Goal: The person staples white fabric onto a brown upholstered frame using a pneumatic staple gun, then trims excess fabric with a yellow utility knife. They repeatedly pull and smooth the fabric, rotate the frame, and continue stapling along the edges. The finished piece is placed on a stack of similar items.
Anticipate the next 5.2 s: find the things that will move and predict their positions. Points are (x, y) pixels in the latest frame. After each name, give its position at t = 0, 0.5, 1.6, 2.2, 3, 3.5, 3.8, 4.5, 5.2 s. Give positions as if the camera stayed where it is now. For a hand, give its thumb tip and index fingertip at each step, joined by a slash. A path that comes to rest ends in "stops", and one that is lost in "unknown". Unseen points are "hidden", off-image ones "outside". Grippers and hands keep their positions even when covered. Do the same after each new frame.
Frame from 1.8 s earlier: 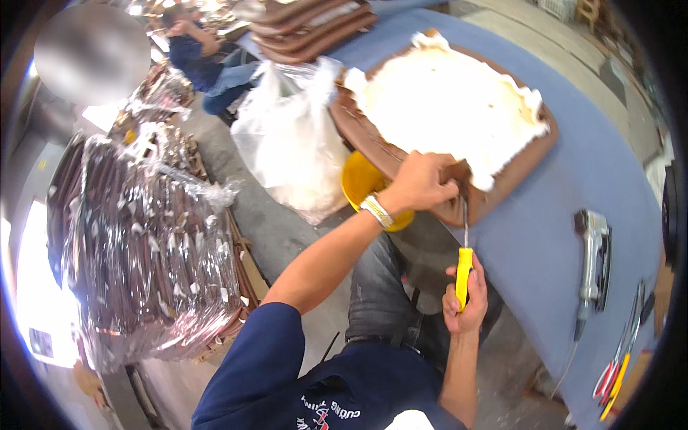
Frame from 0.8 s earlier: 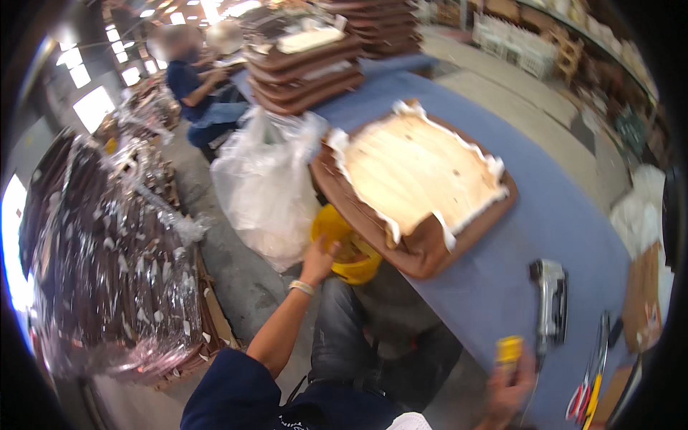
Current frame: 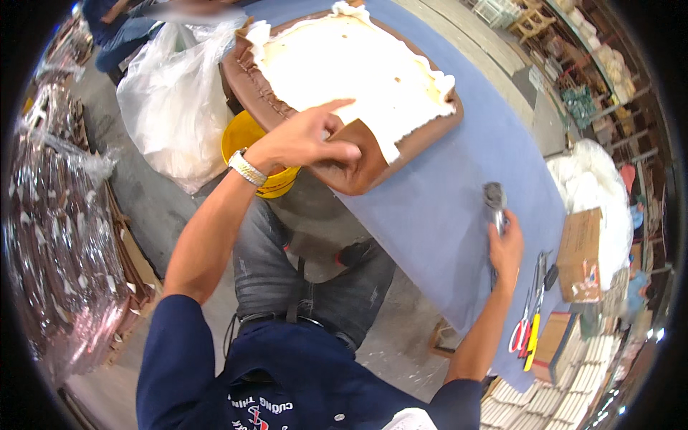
brown upholstered seat cushion: (344, 91) (338, 93) (340, 110) (339, 100) (339, 103) (339, 112) (341, 118) (333, 102) (338, 113)
silver pneumatic staple gun: (496, 210) (386, 240) (359, 217) (366, 222) (374, 253) (354, 218) (353, 205) (357, 265) (351, 230)
yellow-handled screwdriver: (493, 286) (509, 284) stops
left hand: (357, 155)/(354, 121) (358, 163)/(330, 151) (369, 156)/(348, 153) (351, 149)/(347, 125) (339, 158)/(328, 139) (349, 154)/(325, 146) (352, 156)/(329, 151) (338, 165)/(326, 136) (344, 143)/(331, 132)
right hand: (492, 224)/(506, 213) (367, 268)/(377, 250) (347, 250)/(366, 224) (350, 244)/(356, 225) (348, 275)/(367, 248) (340, 247)/(355, 220) (346, 238)/(361, 217) (333, 286)/(336, 276) (335, 258)/(353, 227)

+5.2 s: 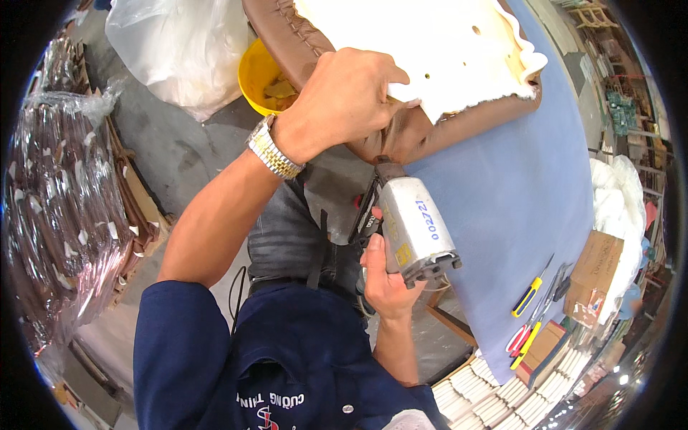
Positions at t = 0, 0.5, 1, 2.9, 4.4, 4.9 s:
brown upholstered seat cushion: (400, 54) (395, 49) (399, 54) (412, 40) (403, 46) (400, 47)
silver pneumatic staple gun: (409, 226) (427, 213) (432, 220) (411, 231) (423, 224) (412, 197)
left hand: (412, 101)/(396, 81) (419, 103)/(407, 82) (418, 103)/(410, 85) (396, 113)/(379, 74) (396, 97)/(383, 77) (400, 105)/(379, 88)
right hand: (374, 239)/(404, 211) (388, 229)/(407, 198) (387, 237)/(414, 201) (381, 246)/(395, 220) (391, 239)/(414, 208) (369, 217)/(384, 199)

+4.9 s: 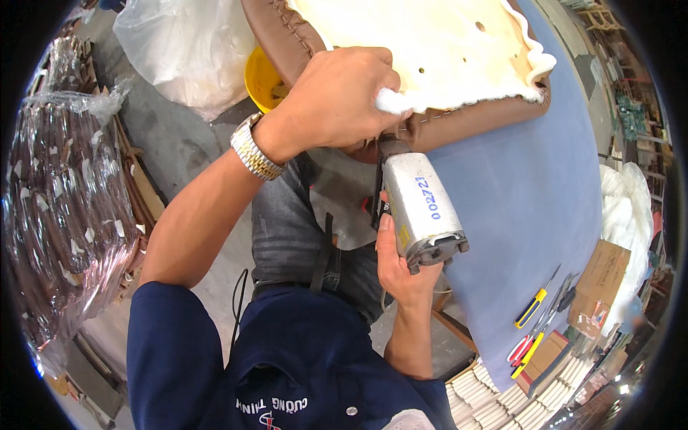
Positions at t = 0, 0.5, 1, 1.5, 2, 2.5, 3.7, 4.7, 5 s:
brown upholstered seat cushion: (406, 52) (402, 36) (400, 50) (400, 33) (401, 46) (404, 37) (427, 30) (400, 41) (360, 44)
silver pneumatic staple gun: (416, 207) (426, 227) (407, 199) (443, 209) (436, 179) (437, 185) (501, 267) (558, 264) (565, 264)
left hand: (406, 113)/(384, 94) (379, 112)/(371, 86) (376, 120)/(373, 97) (410, 107)/(390, 80) (408, 109)/(392, 89) (412, 99)/(393, 83) (291, 26)/(298, 7) (289, 117)/(309, 105) (170, 94)/(204, 98)
right hand: (372, 227)/(387, 209) (395, 231)/(417, 197) (385, 220)/(397, 196) (417, 222)/(440, 190) (413, 209)/(426, 180) (420, 209)/(435, 175) (469, 231)/(500, 213) (528, 44)/(518, 55) (481, 92)/(472, 112)

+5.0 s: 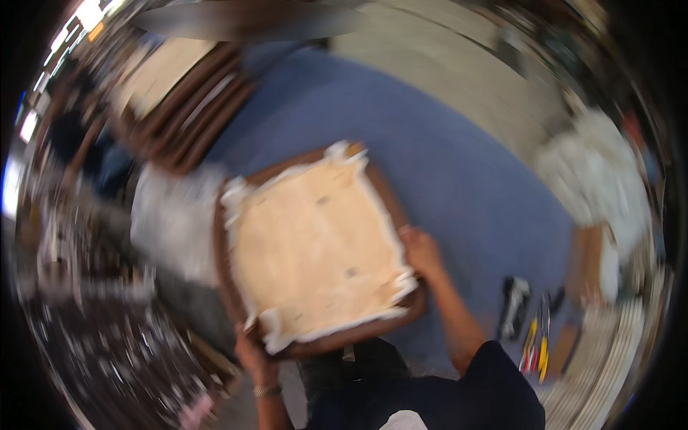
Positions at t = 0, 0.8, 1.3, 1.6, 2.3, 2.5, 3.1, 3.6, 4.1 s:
brown upholstered seat cushion: (317, 253) (372, 240) (386, 233) (383, 232) (370, 221) (376, 217) outside (125, 2) (165, 69)
left hand: (237, 325)/(253, 318) (265, 295)/(263, 281) (302, 237)/(297, 244) (303, 224)/(288, 217) (357, 157)/(341, 157) (374, 144)/(347, 156) (125, 70)/(159, 45) (70, 77)/(73, 80) (120, 108)/(118, 113)
right hand: (404, 231)/(407, 240) (505, 326)/(493, 322) (468, 285)/(466, 288) (470, 247)/(463, 253) (440, 187)/(436, 188) (420, 167)/(419, 167) (443, 83)/(446, 76) outside (196, 99)/(222, 94)

